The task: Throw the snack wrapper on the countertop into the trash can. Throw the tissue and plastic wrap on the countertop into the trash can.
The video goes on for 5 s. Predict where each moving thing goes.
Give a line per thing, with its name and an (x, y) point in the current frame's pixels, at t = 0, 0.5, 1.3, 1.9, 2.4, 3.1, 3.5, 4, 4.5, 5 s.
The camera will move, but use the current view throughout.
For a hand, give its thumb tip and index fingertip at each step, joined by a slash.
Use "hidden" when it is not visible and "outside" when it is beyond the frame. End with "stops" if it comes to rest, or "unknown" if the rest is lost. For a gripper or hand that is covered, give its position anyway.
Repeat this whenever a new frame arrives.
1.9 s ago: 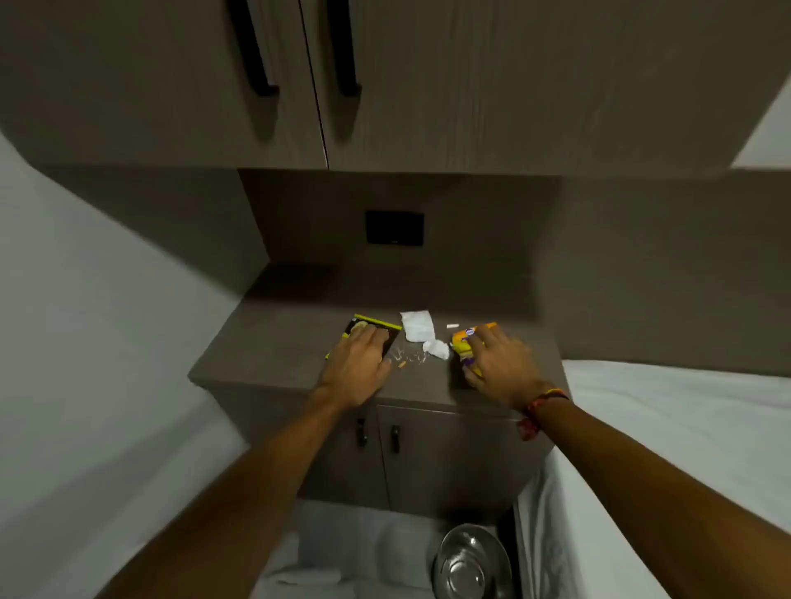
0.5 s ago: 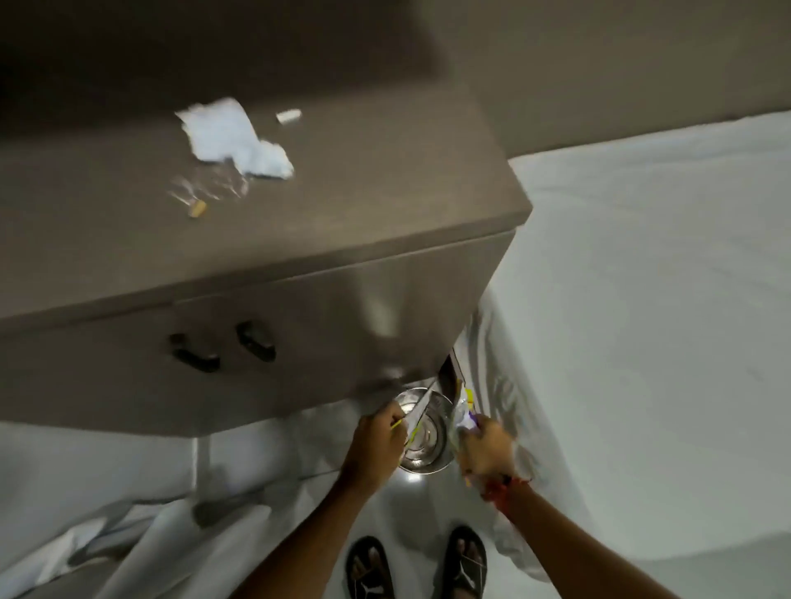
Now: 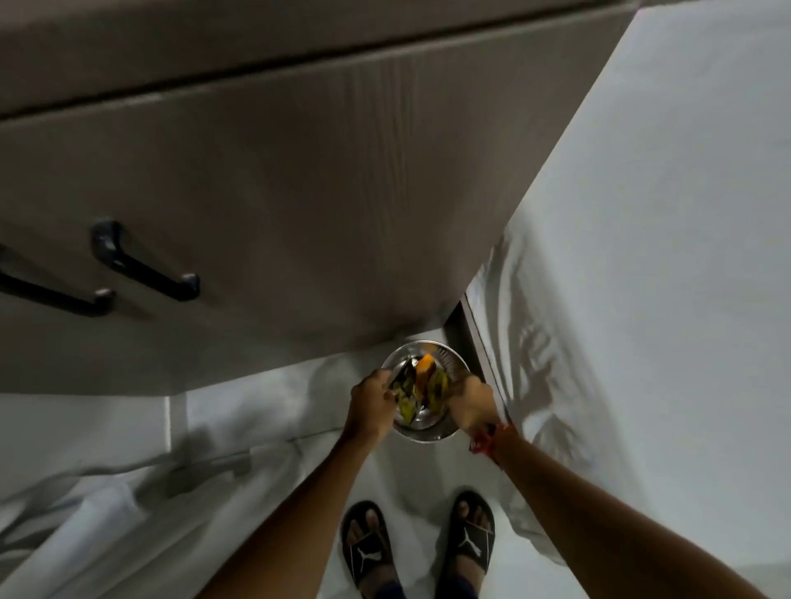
large white tissue piece: outside outside hidden (396, 375) (377, 402) stops
small white tissue piece: outside outside outside (441, 371) hidden hidden hidden hidden hidden hidden
small white cigarette piece: outside outside outside hidden hidden outside outside (270, 74) hidden hidden
left hand: (385, 391)/(394, 377) outside unknown
right hand: (451, 394)/(450, 394) outside outside (444, 370)/(445, 365) (470, 381)/(458, 368) outside outside outside (451, 388)/(444, 392) (414, 395)/(413, 397)

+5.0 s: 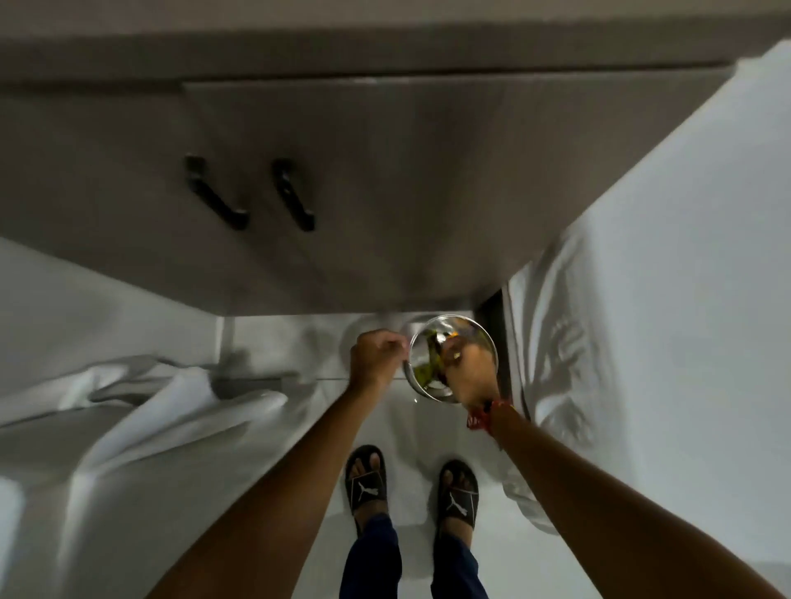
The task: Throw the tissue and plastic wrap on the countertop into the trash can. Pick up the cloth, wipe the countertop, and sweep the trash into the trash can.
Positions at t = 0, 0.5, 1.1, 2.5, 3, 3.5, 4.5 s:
green cloth: hidden outside outside (395, 372) (364, 320) hidden outside
steel trash can: (451, 358) (451, 358) (451, 358) (451, 358) (439, 340) (389, 268) (369, 218)
left hand: (403, 351)/(408, 349) outside outside (377, 408)/(382, 364) unknown
right hand: (453, 354)/(451, 356) outside outside (438, 400)/(438, 370) unknown

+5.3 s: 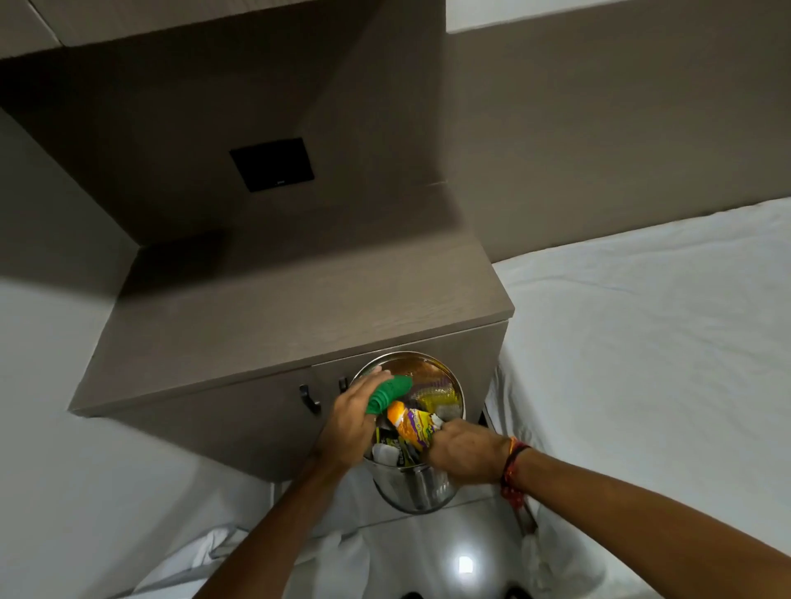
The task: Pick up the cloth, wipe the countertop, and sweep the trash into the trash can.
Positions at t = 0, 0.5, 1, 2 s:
clear plastic wrap: hidden (367, 418) (397, 487) hidden
green cloth: (388, 393) (360, 426) (393, 494) (254, 506)
steel trash can: (409, 417) (421, 451) (449, 487) (365, 557)
left hand: (360, 415)/(386, 371) (350, 415)/(349, 412) (384, 485)/(385, 483) (270, 530)/(230, 497)
right hand: (442, 455)/(443, 455) (471, 507)/(461, 506) (477, 550)/(472, 544) (259, 480)/(245, 494)

